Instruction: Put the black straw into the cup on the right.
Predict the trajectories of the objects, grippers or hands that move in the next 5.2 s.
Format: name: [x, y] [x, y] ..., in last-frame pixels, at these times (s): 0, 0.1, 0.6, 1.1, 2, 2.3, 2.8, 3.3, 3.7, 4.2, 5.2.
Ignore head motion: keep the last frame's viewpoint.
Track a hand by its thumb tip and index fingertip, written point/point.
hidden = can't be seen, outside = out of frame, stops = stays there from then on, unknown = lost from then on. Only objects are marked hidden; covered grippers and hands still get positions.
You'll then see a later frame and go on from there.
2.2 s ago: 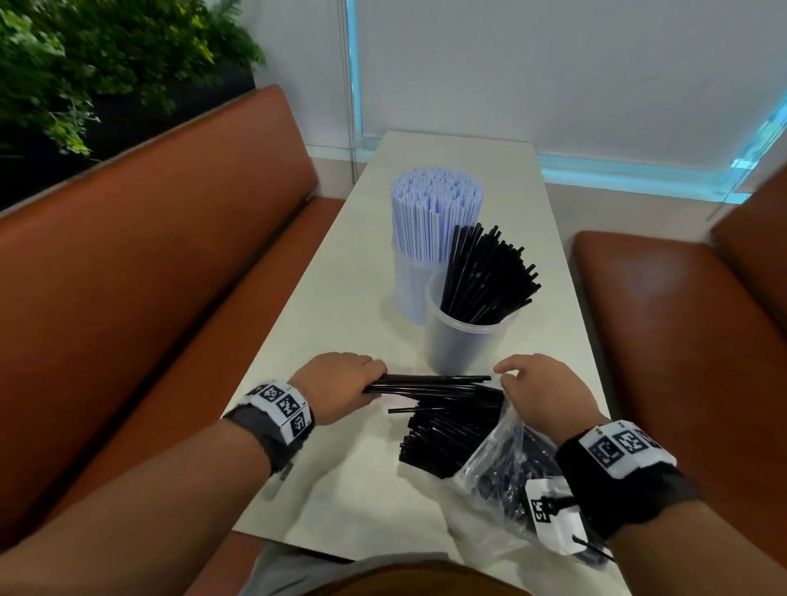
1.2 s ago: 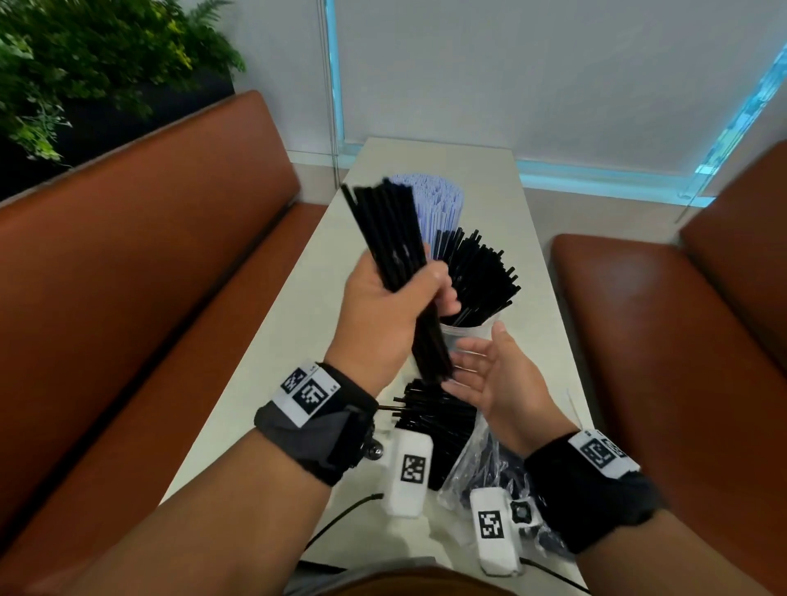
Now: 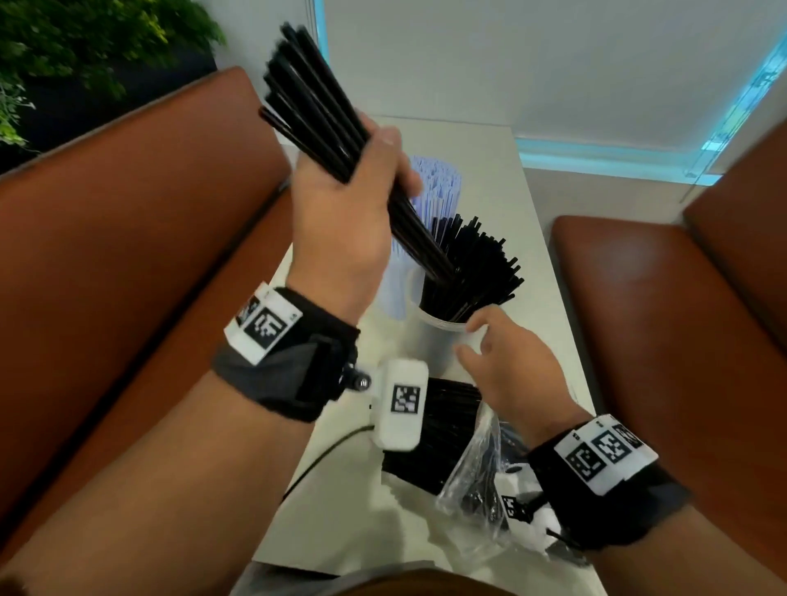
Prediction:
bunch of black straws: [374, 179] [376, 171] [443, 276] hidden hidden hidden hidden hidden hidden hidden hidden
bunch of black straws: hidden hidden hidden hidden hidden [449, 393] [367, 380] [420, 376] [401, 309] [421, 284] [404, 237]
left hand: [392, 139]/[388, 145] [390, 132]/[382, 138] [454, 274]/[447, 265] [457, 287]/[446, 253] [470, 431]/[472, 402] [454, 416]/[462, 395] [345, 386]/[348, 381] [427, 389]/[429, 366] [434, 298]/[430, 286] [444, 274]/[432, 257] [420, 209]/[414, 207]
right hand: [455, 343]/[469, 333] [471, 334]/[481, 321] [457, 325]/[456, 308] [458, 330]/[461, 320] [492, 392]/[501, 400] [489, 381]/[490, 368] [486, 362]/[488, 383] [481, 327]/[461, 342] [507, 313]/[469, 332] [477, 310]/[437, 320] [452, 322]/[463, 333]

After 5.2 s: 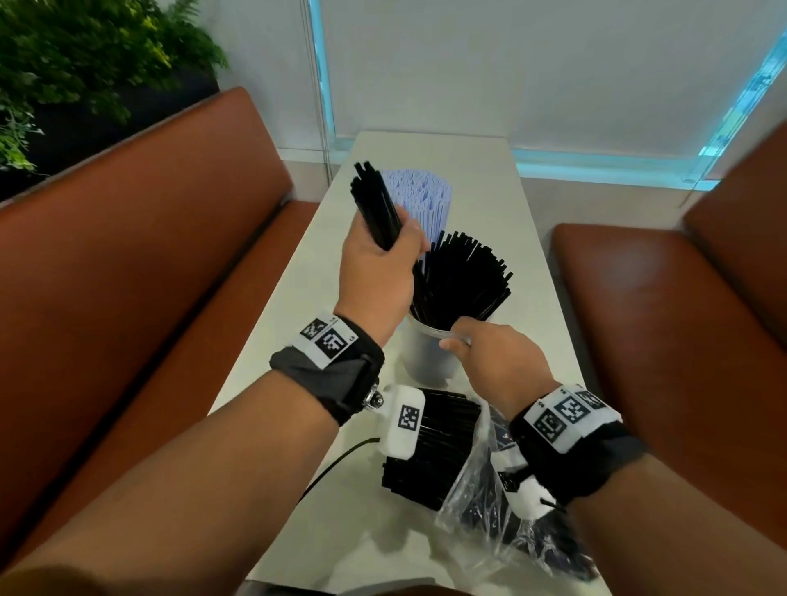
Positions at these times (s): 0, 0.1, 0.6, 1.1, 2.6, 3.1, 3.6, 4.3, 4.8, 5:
bunch of black straws: [396, 252] [406, 259] [429, 278] hidden hidden hidden hidden hidden hidden hidden
bunch of black straws: hidden hidden hidden hidden hidden [414, 407] [397, 391] [392, 307] [417, 301] [418, 293]
left hand: [411, 225]/[405, 223] [425, 239]/[421, 240] [454, 271]/[419, 231] [482, 275]/[462, 246] [476, 432]/[469, 414] [401, 412]/[406, 400] [391, 397]/[397, 384] [418, 282]/[412, 281] [439, 276]/[426, 269] [442, 279]/[430, 269]
right hand: [448, 335]/[459, 345] [448, 335]/[459, 345] [447, 335]/[458, 344] [448, 342]/[457, 349] [496, 394]/[495, 406] [494, 380]/[493, 393] [525, 323]/[487, 328] [505, 323]/[461, 340] [467, 344]/[440, 340] [418, 384]/[421, 371]

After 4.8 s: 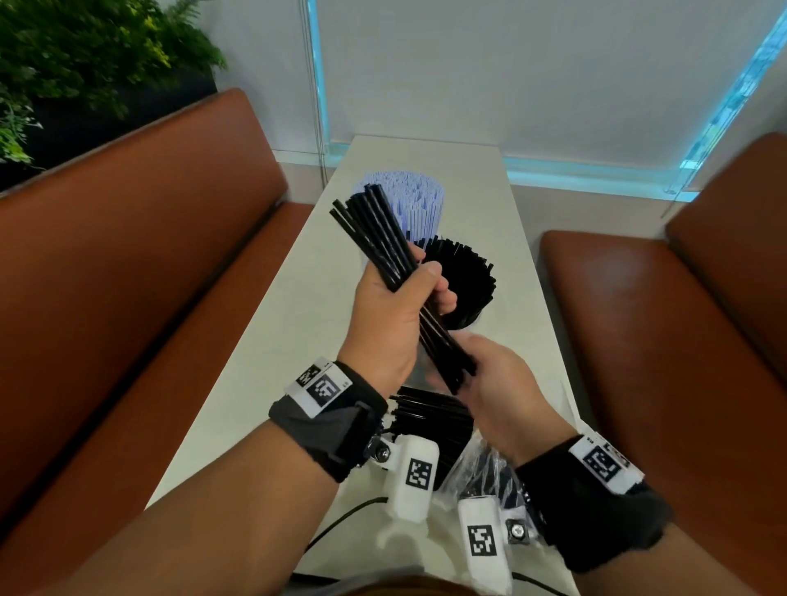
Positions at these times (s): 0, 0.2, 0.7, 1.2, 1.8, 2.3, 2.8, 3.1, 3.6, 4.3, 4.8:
bunch of black straws: [412, 292] [413, 285] [376, 222] [420, 280] hidden hidden hidden hidden hidden hidden hidden
bunch of black straws: hidden hidden hidden hidden hidden hidden hidden [453, 405] [401, 390] [404, 376] [419, 374]
left hand: [433, 269]/[420, 262] [435, 272]/[424, 263] [374, 176]/[370, 177] [440, 275]/[428, 271] [442, 265]/[440, 239] [380, 437]/[371, 440] [462, 437]/[466, 408] [455, 422]/[455, 418] [394, 396]/[401, 382] [397, 387]/[403, 368] [440, 382]/[445, 352]
right hand: [457, 336]/[432, 332] [411, 372]/[414, 360] [445, 343]/[453, 330] [434, 334]/[444, 338] [435, 335]/[445, 333] [469, 397]/[501, 400] [478, 385]/[490, 397] [475, 385]/[488, 395] [482, 369]/[472, 368] [504, 318]/[484, 330] [475, 315]/[451, 332]

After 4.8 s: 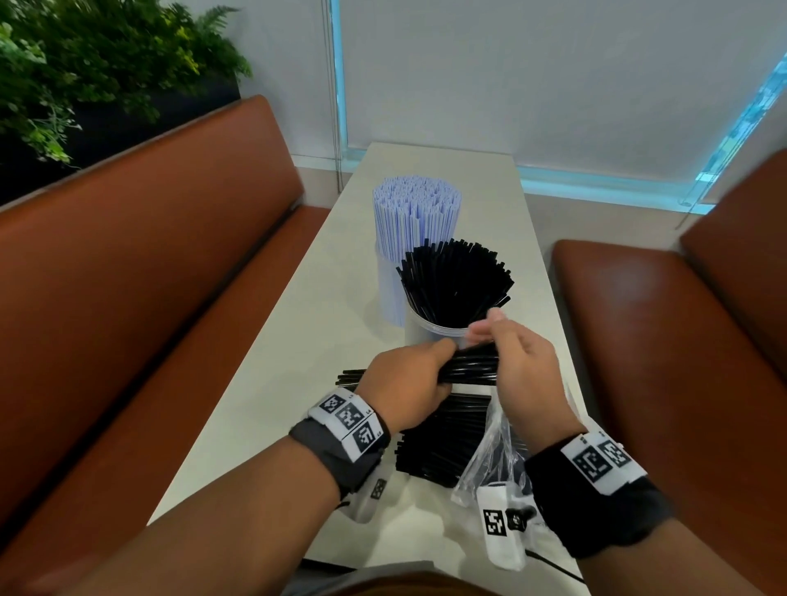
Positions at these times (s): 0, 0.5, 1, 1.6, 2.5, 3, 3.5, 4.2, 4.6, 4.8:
bunch of black straws: [433, 371] [432, 301] [428, 296] [402, 237] hidden hidden hidden hidden hidden hidden
left hand: [454, 380]/[459, 351] [450, 279]/[439, 265] [459, 300]/[451, 291] [404, 200]/[395, 197] [470, 295]/[454, 256] [489, 335]/[442, 251] [493, 283]/[478, 244] [471, 295]/[461, 245] [476, 279]/[466, 216] [443, 283]/[434, 256]
right hand: [490, 314]/[466, 331] [492, 319]/[446, 340] [428, 385]/[430, 363] [466, 342]/[467, 315] [451, 344]/[465, 349] [449, 348]/[464, 357] [449, 345]/[463, 350] [448, 345]/[460, 347] [451, 337]/[457, 335] [471, 339]/[479, 329]

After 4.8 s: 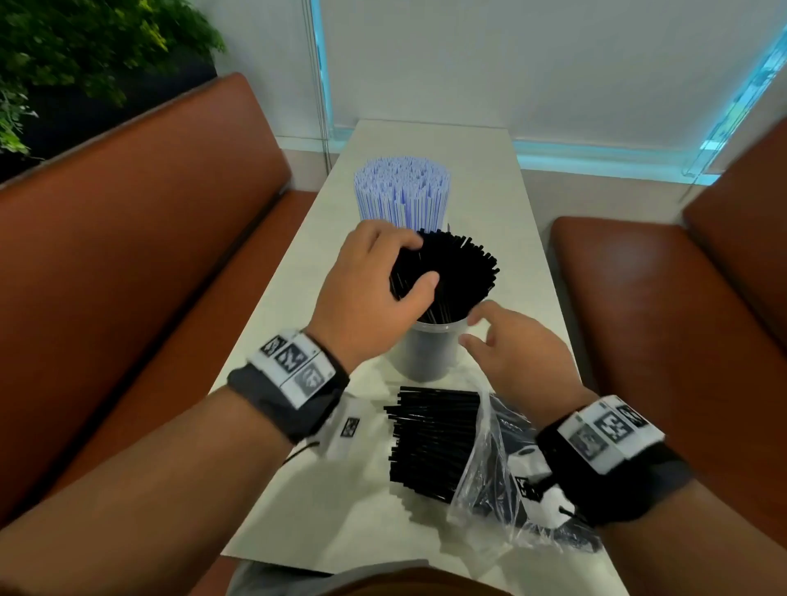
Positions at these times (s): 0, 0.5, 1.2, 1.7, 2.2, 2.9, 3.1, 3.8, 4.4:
bunch of black straws: hidden hidden [423, 388] [412, 385] [426, 384] [429, 376] [426, 361] [453, 362] [431, 362]
left hand: [429, 277]/[419, 246] [473, 441]/[468, 404] [420, 397]/[424, 384] [407, 392]/[409, 379] [420, 390]/[419, 380] [436, 381]/[431, 370] [432, 371]/[431, 357] [469, 374]/[456, 364] [450, 365]/[444, 350]
right hand: [463, 333]/[472, 321] [492, 391]/[503, 402] [496, 370]/[484, 361] [483, 325]/[456, 343] [571, 317]/[538, 338] [485, 321]/[464, 336] [522, 307]/[486, 318] [573, 314]/[536, 294] [556, 307]/[531, 314]

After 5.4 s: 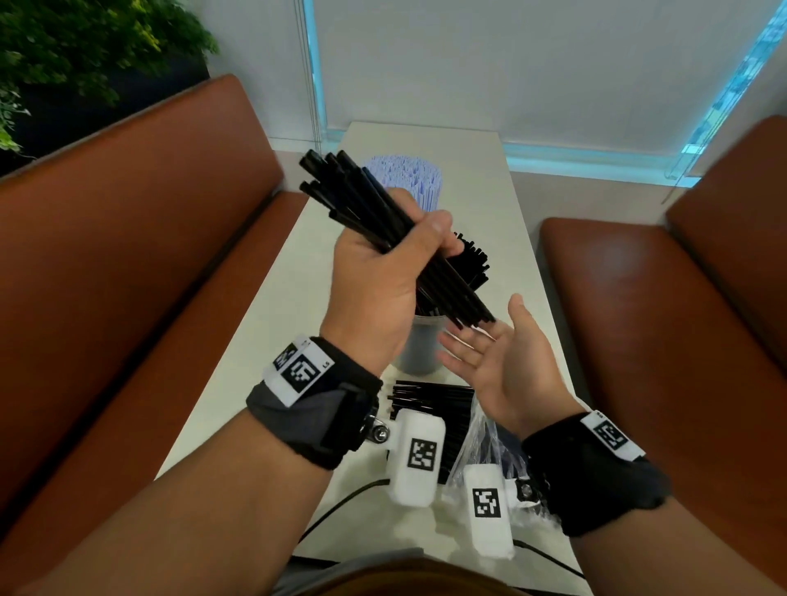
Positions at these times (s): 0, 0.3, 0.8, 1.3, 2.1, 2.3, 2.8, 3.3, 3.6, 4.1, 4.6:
bunch of black straws: [406, 246] [428, 272] [417, 283] [375, 225] [407, 270] hidden hidden hidden hidden hidden hidden
left hand: [448, 226]/[438, 228] [456, 249]/[446, 255] [427, 244]/[427, 243] [360, 161]/[356, 167] [438, 267]/[419, 237] [438, 243]/[418, 204] [442, 302]/[433, 261] [472, 266]/[454, 238] [455, 262]/[442, 236] [456, 273]/[440, 224] [454, 404]/[455, 400]
right hand: [511, 295]/[456, 312] [488, 300]/[453, 310] [418, 347]/[432, 352] [432, 326]/[444, 325] [432, 323]/[446, 324] [433, 323]/[448, 325] [434, 322]/[441, 325] [428, 326]/[431, 322] [428, 326]/[445, 332] [435, 325]/[437, 314] [478, 389]/[488, 399]

